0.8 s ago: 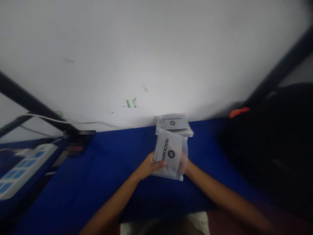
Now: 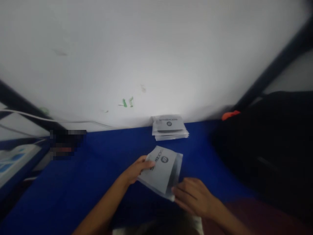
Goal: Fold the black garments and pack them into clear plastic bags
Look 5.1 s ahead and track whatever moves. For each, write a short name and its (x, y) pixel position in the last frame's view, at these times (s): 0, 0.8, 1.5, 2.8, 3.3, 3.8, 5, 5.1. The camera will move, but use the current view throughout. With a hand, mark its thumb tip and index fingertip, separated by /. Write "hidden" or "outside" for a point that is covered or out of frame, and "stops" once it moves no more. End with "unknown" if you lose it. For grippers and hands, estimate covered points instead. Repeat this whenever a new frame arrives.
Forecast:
frosted ROCKBROS plastic bag: (161, 171) (167, 158) (161, 161) (168, 126) (170, 124) stops
left hand: (155, 162)/(156, 160) (168, 178)/(161, 188) (159, 176)/(150, 186) (166, 171)/(162, 173) (155, 144)/(153, 149) (155, 154)/(155, 150) (154, 152)/(155, 148) (154, 151)/(155, 148)
right hand: (177, 195)/(172, 191) (172, 183)/(168, 182) (173, 168)/(167, 158) (159, 134)/(159, 123) (157, 144)/(158, 145) (160, 152)/(160, 151) (158, 158)/(154, 148) (158, 158)/(154, 147)

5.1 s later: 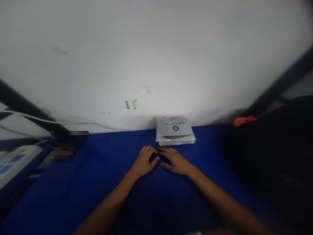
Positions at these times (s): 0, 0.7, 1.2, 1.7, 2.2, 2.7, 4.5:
frosted ROCKBROS plastic bag: (175, 129) (175, 129) (175, 129) (175, 130) (176, 133) (176, 133) (156, 195)
left hand: (157, 157)/(158, 154) (157, 158)/(158, 155) (158, 158)/(158, 155) (157, 158)/(158, 156) (157, 156)/(156, 147) (155, 150)/(156, 144) (143, 145)/(148, 154)
right hand: (162, 165)/(157, 153) (162, 164)/(158, 153) (171, 142)/(168, 145) (175, 139)/(172, 145) (169, 143)/(168, 150) (166, 150)/(166, 152) (163, 176)/(162, 179)

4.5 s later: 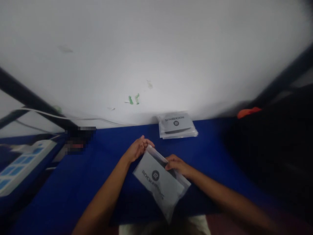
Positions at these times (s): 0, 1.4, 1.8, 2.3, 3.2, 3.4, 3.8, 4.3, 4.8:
frosted ROCKBROS plastic bag: (160, 182) (144, 163) (155, 169) (158, 154) (139, 140) (146, 135) stops
black garment: hidden hidden hidden (166, 153) (174, 188) (177, 176) (177, 175) (165, 171) (169, 172)
left hand: (147, 137)/(152, 146) (141, 137)/(139, 143) (149, 140)/(149, 146) (148, 144)/(143, 135) (126, 134)/(125, 133) (136, 127)/(132, 122) (191, 178)/(189, 170) (130, 168)/(130, 158) (156, 177)/(160, 164)
right hand: (167, 166)/(166, 168) (159, 160)/(160, 164) (158, 163)/(159, 159) (162, 162)/(160, 158) (179, 178)/(175, 167) (187, 165)/(181, 156) (190, 160)/(183, 154) (203, 168)/(198, 156) (203, 172)/(194, 166)

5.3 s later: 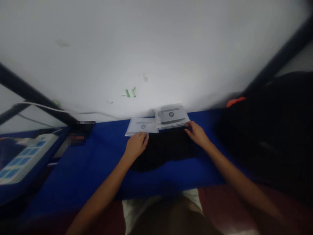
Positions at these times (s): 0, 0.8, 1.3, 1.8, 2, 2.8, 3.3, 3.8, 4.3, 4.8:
black garment: (163, 149) (166, 160) stops
frosted ROCKBROS plastic bag: (172, 115) (172, 115) (172, 115) (180, 125) (179, 132) (177, 165) (152, 146) (156, 152) (163, 155) (167, 130)
left hand: (148, 139)/(147, 139) (144, 176)/(146, 174) (163, 156)/(167, 147) (149, 139)/(149, 133) (146, 138)/(145, 131) (168, 139)/(166, 144) (142, 128)/(141, 131) (148, 131)/(146, 135) (150, 130)/(149, 134) (153, 138)/(153, 140)
right hand: (186, 130)/(185, 127) (197, 154)/(191, 150) (176, 123)/(174, 125) (191, 120)/(189, 119) (188, 122)/(184, 124) (171, 136)/(172, 141) (169, 140)/(173, 144) (169, 143)/(168, 143) (168, 154)/(163, 151) (175, 132)/(173, 128)

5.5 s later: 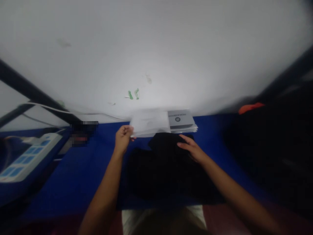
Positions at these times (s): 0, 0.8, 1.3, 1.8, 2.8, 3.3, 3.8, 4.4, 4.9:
frosted ROCKBROS plastic bag: (150, 123) (144, 127) stops
black garment: (170, 151) (182, 162) (188, 167) (163, 168) (169, 168) (168, 167) (168, 175) stops
frosted ROCKBROS plastic bag: (179, 119) (179, 119) (179, 119) (179, 119) (179, 119) (179, 119) (179, 119) (179, 119) (184, 143)
left hand: (135, 128)/(132, 128) (167, 155)/(167, 150) (196, 177)/(192, 159) (136, 153)/(137, 146) (157, 146)/(158, 147) (158, 154)/(155, 151) (154, 180)/(156, 175) (166, 172)/(168, 155) (155, 155)/(161, 151)
right hand: (177, 144)/(174, 138) (182, 149)/(179, 145) (193, 155)/(191, 152) (189, 160)/(189, 149) (195, 150)/(195, 150) (189, 151)/(187, 146) (200, 169)/(197, 167) (181, 128)/(178, 129) (198, 133)/(192, 131)

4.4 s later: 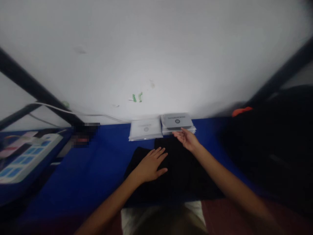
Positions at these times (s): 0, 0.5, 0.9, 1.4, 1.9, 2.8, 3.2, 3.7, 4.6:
frosted ROCKBROS plastic bag: (178, 121) (185, 138) (182, 181) (173, 177) (162, 166) (166, 171) (167, 172) (170, 142) (151, 124)
black garment: hidden hidden hidden hidden hidden hidden hidden (182, 141) (177, 155)
left hand: (167, 170)/(169, 154) (158, 153)/(163, 150) (166, 144)/(168, 148) (167, 148)/(163, 154) (154, 139)/(153, 145) (159, 144)/(156, 150) (160, 144)/(158, 151) (161, 159)/(162, 157) (139, 128)/(138, 131)
right hand: (180, 129)/(178, 130) (196, 133)/(191, 131) (187, 160)/(182, 160) (167, 146)/(171, 152) (173, 155)/(181, 161) (172, 160)/(170, 155) (170, 173)/(167, 169) (177, 142)/(177, 137) (185, 154)/(180, 147)

